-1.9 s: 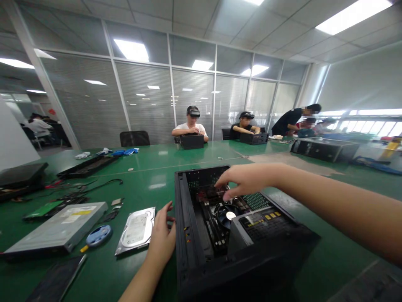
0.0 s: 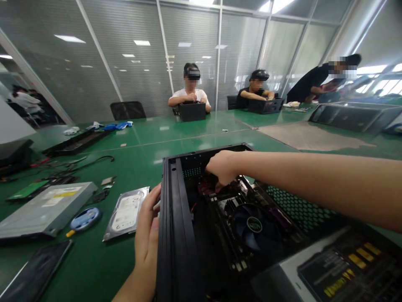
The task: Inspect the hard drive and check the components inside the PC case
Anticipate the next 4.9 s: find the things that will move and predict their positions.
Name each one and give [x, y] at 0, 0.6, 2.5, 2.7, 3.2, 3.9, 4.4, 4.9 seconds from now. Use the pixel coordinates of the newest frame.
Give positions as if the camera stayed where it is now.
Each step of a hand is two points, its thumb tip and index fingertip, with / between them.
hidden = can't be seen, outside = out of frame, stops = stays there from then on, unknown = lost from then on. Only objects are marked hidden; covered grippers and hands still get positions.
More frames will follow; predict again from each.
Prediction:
black open PC case: [248, 235] [248, 235] [250, 253] [225, 229] [180, 147] [191, 143] stops
hard drive with silver top and green circuit board: [127, 212] [127, 212] [127, 212] [127, 212] [127, 212] [131, 208] [173, 197] [200, 208]
left hand: [156, 215]/[159, 190] [158, 209]/[151, 187] [141, 205]/[147, 186] [127, 200]/[136, 189] [167, 203]/[166, 196] [149, 207]/[121, 199] [181, 209]/[162, 181] [186, 225]/[182, 193]
right hand: [219, 196]/[214, 178] [217, 172]/[208, 174] outside/[287, 288] [286, 298]/[231, 215] [188, 151]/[183, 135] [211, 206]/[206, 199] [205, 214]/[194, 200] [209, 200]/[197, 198]

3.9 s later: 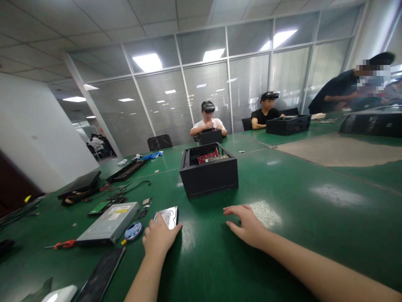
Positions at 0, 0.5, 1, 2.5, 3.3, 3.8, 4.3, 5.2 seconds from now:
hard drive with silver top and green circuit board: [166, 222] [198, 212] [221, 225] [222, 224] [214, 211] [209, 225] [203, 242] [205, 243]
left hand: [179, 222]/[159, 214] [204, 224]/[189, 199] [209, 237]/[205, 208] [204, 222]/[207, 211] [197, 214]/[196, 211] unknown
right hand: [231, 224]/[226, 217] [224, 227]/[215, 217] [228, 217]/[218, 215] [239, 202]/[217, 209] [234, 198]/[226, 201] unknown

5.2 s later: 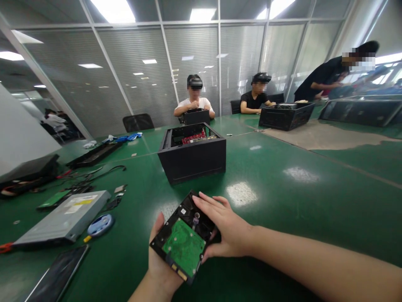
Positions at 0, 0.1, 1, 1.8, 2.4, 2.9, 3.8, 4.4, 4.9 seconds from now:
hard drive with silver top and green circuit board: [187, 236] [187, 238] [202, 215] [212, 200] [185, 243] [162, 259] [149, 227] [140, 209] [136, 211]
left hand: [170, 216]/[193, 216] [170, 213]/[195, 217] [174, 205]/[179, 202] [188, 214]/[185, 221] [185, 212]/[178, 217] [204, 236]/[202, 219] [163, 231]/[155, 211] [156, 210]/[149, 203] [159, 210]/[154, 201]
right hand: [204, 262]/[195, 201] [206, 264]/[197, 200] [208, 241]/[205, 194] [216, 215]/[217, 178] [221, 194]/[222, 178] [218, 198]/[217, 191] [220, 200]/[218, 194] [197, 168]/[196, 154] [185, 141]/[195, 141]

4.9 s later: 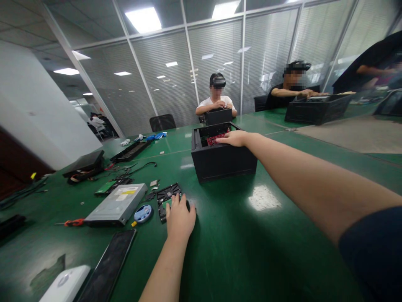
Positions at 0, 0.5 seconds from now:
right hand: [216, 139]/[223, 139] [221, 148]/[230, 146]

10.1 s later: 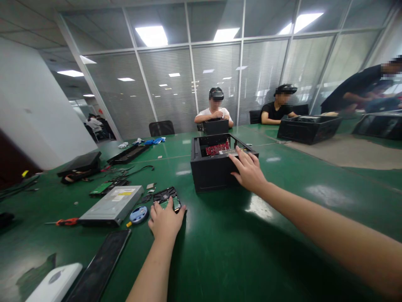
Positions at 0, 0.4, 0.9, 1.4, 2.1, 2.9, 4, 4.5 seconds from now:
hard drive with silver top and green circuit board: [166, 201] [167, 203] [175, 207] [200, 217] [222, 221] [220, 211] [222, 212] [229, 216]
left hand: [183, 204]/[170, 199] [182, 205]/[169, 198] [186, 211]/[167, 202] [204, 235]/[194, 204] [218, 257]/[207, 204] [220, 225]/[207, 203] [218, 230]/[212, 206] [217, 238]/[218, 210]
right hand: [234, 172]/[229, 157] [251, 199]/[246, 178] [248, 201]/[241, 185] [243, 208]/[236, 191] [246, 231]/[231, 195] [242, 208]/[232, 198] [242, 218]/[234, 202] [247, 232]/[233, 190]

